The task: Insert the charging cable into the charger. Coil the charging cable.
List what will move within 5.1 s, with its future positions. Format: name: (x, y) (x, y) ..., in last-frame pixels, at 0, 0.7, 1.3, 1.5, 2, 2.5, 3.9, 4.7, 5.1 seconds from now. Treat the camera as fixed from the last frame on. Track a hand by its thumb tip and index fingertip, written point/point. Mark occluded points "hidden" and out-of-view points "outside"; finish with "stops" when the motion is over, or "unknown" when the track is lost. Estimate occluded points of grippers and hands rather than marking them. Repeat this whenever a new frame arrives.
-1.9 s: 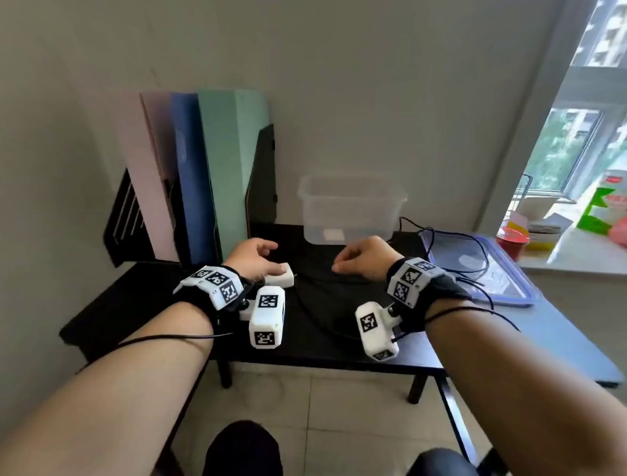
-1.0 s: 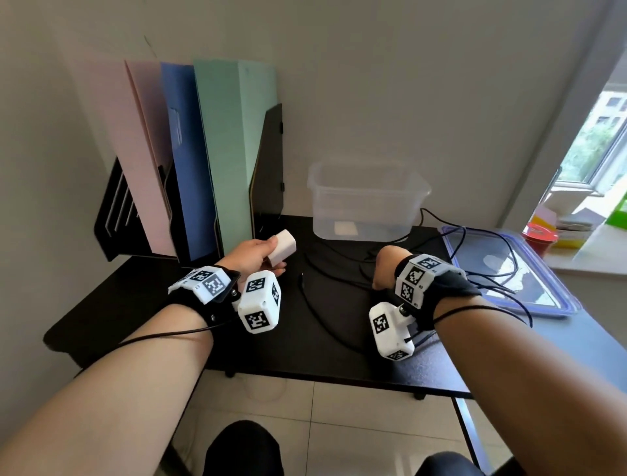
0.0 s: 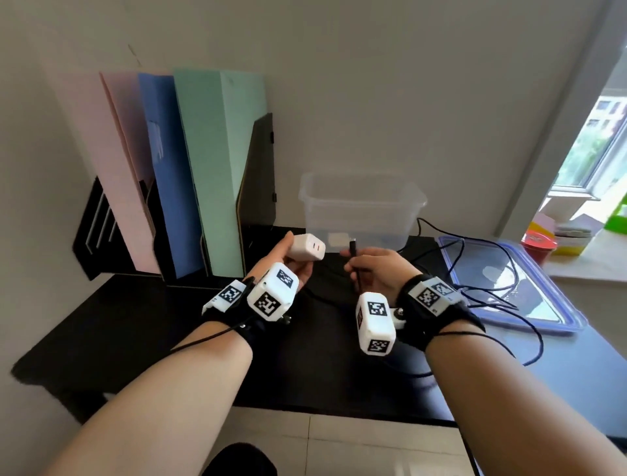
white charger: (308, 247) (315, 250) (316, 251) (315, 251) (311, 249) (282, 221) (320, 296) (307, 251) (311, 265)
black charging cable: (456, 280) (435, 279) (439, 279) (438, 281) (442, 282) (435, 290) (353, 151) (363, 201) (342, 248)
left hand: (294, 232)/(301, 243) (302, 234)/(313, 244) (307, 240)/(312, 245) (308, 241)/(313, 245) (305, 235)/(321, 243) (267, 206)/(299, 218) (298, 210)/(325, 235) (280, 152)/(283, 163) (309, 167)/(322, 175)
right hand: (351, 263)/(343, 255) (335, 250)/(330, 264) (334, 251)/(331, 267) (334, 250)/(332, 266) (325, 254)/(327, 269) (352, 334)/(350, 328) (352, 145)/(344, 159) (367, 255)/(381, 269) (351, 245)/(346, 244)

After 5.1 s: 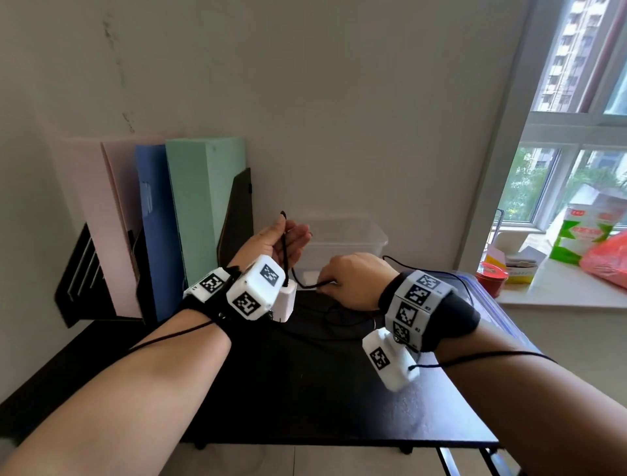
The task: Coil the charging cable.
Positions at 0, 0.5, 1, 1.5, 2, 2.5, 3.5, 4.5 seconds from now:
white charger: (284, 302) (305, 300) (293, 318) (286, 303) (260, 289) (261, 295) (292, 313) (301, 319)
black charging cable: (306, 286) (311, 251) (338, 273) (328, 245) (306, 225) (307, 246) (326, 280) (314, 237)
left hand: (280, 216)/(292, 223) (312, 223)/(322, 239) (316, 224)/(325, 244) (287, 215)/(296, 229) (239, 204)/(247, 213) (239, 211)/(245, 222) (299, 228)/(309, 238) (312, 235)/(314, 244)
right hand: (318, 282)/(315, 282) (313, 245)/(308, 230) (314, 232)/(326, 247) (338, 297)/(329, 277) (366, 242)/(369, 262) (364, 246)/(380, 256) (300, 254)/(298, 259) (319, 220)/(329, 249)

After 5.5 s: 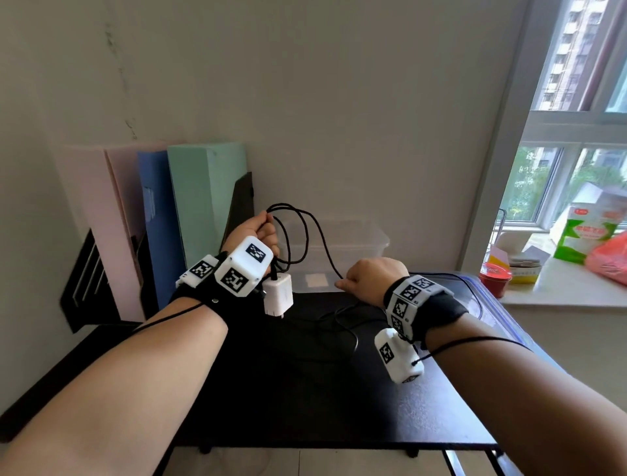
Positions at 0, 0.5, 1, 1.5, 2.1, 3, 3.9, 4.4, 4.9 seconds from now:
white charger: (277, 294) (296, 305) (305, 311) (304, 310) (301, 308) (275, 289) hidden hidden (301, 304)
black charging cable: (304, 234) (311, 227) (315, 254) (329, 259) (332, 255) (290, 227) (315, 250) (336, 267) (329, 246)
left hand: (265, 211)/(269, 220) (297, 223)/(306, 227) (307, 227)/(317, 226) (320, 233)/(324, 242) (311, 215)/(305, 237) (249, 200)/(258, 217) (317, 225)/(321, 235) (336, 237)/(336, 254) (297, 209)/(299, 227)
right hand: (336, 279)/(358, 293) (319, 270)/(310, 267) (315, 250)/(315, 229) (307, 254)/(314, 234) (321, 241)/(330, 242) (379, 245)/(374, 244) (313, 256)/(306, 215) (337, 265)/(336, 256) (338, 271)/(337, 258)

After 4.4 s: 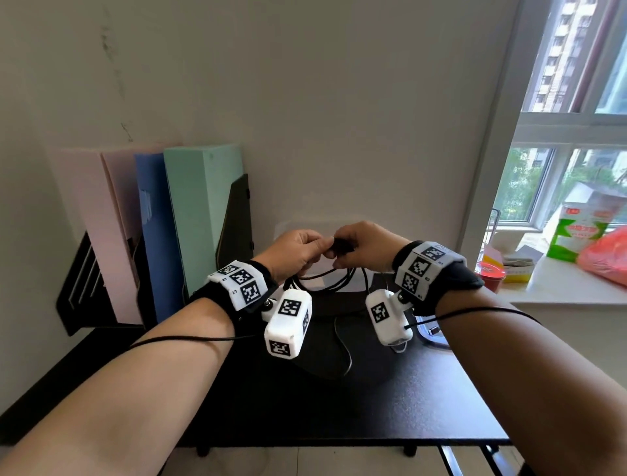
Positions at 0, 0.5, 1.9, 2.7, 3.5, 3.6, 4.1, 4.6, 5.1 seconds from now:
white charger: hidden (297, 304) hidden (300, 309) (271, 273) (257, 273) (266, 300) (278, 306) (291, 312)
black charging cable: (331, 267) (325, 247) (303, 235) (331, 260) (281, 208) (267, 208) (286, 229) (305, 254) (330, 263)
left hand: (331, 237)/(332, 255) (292, 210)/(294, 228) (299, 223)/(306, 230) (310, 222)/(307, 245) (237, 181)/(245, 200) (220, 182)/(232, 200) (249, 198)/(257, 221) (306, 222)/(310, 243) (319, 229)/(319, 250)
right hand: (333, 265)/(332, 256) (334, 271)/(332, 259) (300, 266)/(307, 264) (323, 249)/(319, 241) (347, 280)/(352, 282) (357, 267)/(358, 277) (334, 262)/(343, 269) (299, 251)/(314, 257) (322, 264)/(323, 222)

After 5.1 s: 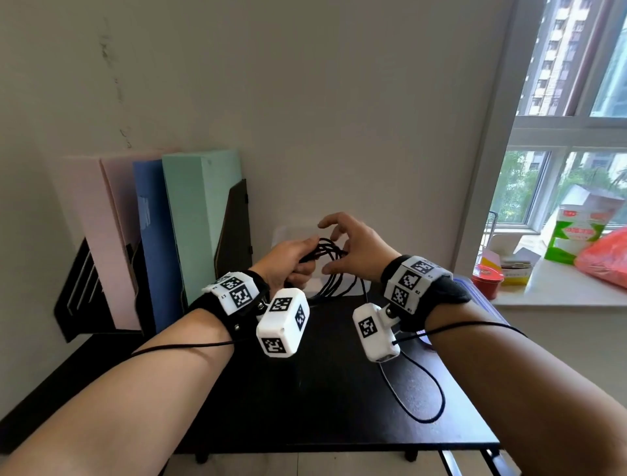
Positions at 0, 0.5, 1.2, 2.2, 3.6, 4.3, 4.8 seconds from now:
white charger: (289, 317) (303, 323) (269, 293) hidden (294, 323) (259, 295) (270, 307)
black charging cable: (328, 267) (329, 273) (280, 226) (300, 253) (317, 258) (274, 224) (299, 244)
left hand: (316, 233)/(316, 254) (319, 241)/(316, 252) (247, 197)/(247, 220) (311, 238)/(315, 238) (298, 220)/(294, 248) (232, 194)/(249, 216) (286, 209)/(293, 234)
right hand: (320, 268)/(321, 227) (321, 248)/(326, 253) (333, 279)/(338, 289) (299, 273)/(304, 254) (321, 237)/(315, 238) (354, 250)/(344, 244) (295, 260)/(296, 260)

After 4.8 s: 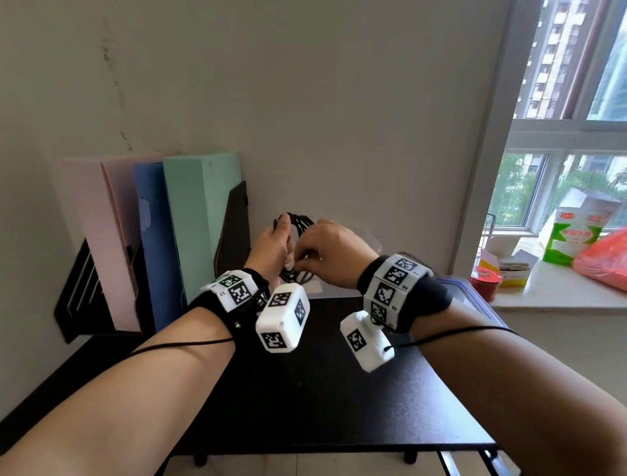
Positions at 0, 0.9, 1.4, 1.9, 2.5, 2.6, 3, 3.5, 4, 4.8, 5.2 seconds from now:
white charger: (270, 309) (294, 333) (299, 327) (260, 301) hidden hidden hidden hidden (300, 323) (304, 308) (310, 316)
black charging cable: (299, 245) (325, 264) (320, 258) (278, 232) (304, 243) (308, 249) (312, 277) (323, 266) (319, 252) (316, 239) (320, 236)
left hand: (286, 211)/(293, 236) (325, 257)/(321, 263) (305, 228)/(304, 244) (252, 206)/(253, 224) (303, 216)/(297, 238) (305, 217)/(304, 244) (316, 233)/(325, 254) (313, 229)/(314, 257) (308, 217)/(305, 240) (316, 246)/(312, 233) (325, 289)/(330, 287)
right hand: (295, 262)/(295, 262) (321, 281)/(317, 262) (318, 242)/(321, 243) (360, 245)/(354, 260) (312, 277)/(314, 278) (312, 280)/(311, 280) (302, 284)/(314, 245) (312, 257)/(329, 224) (320, 240)/(319, 238) (321, 223)/(323, 219) (325, 216)/(328, 211)

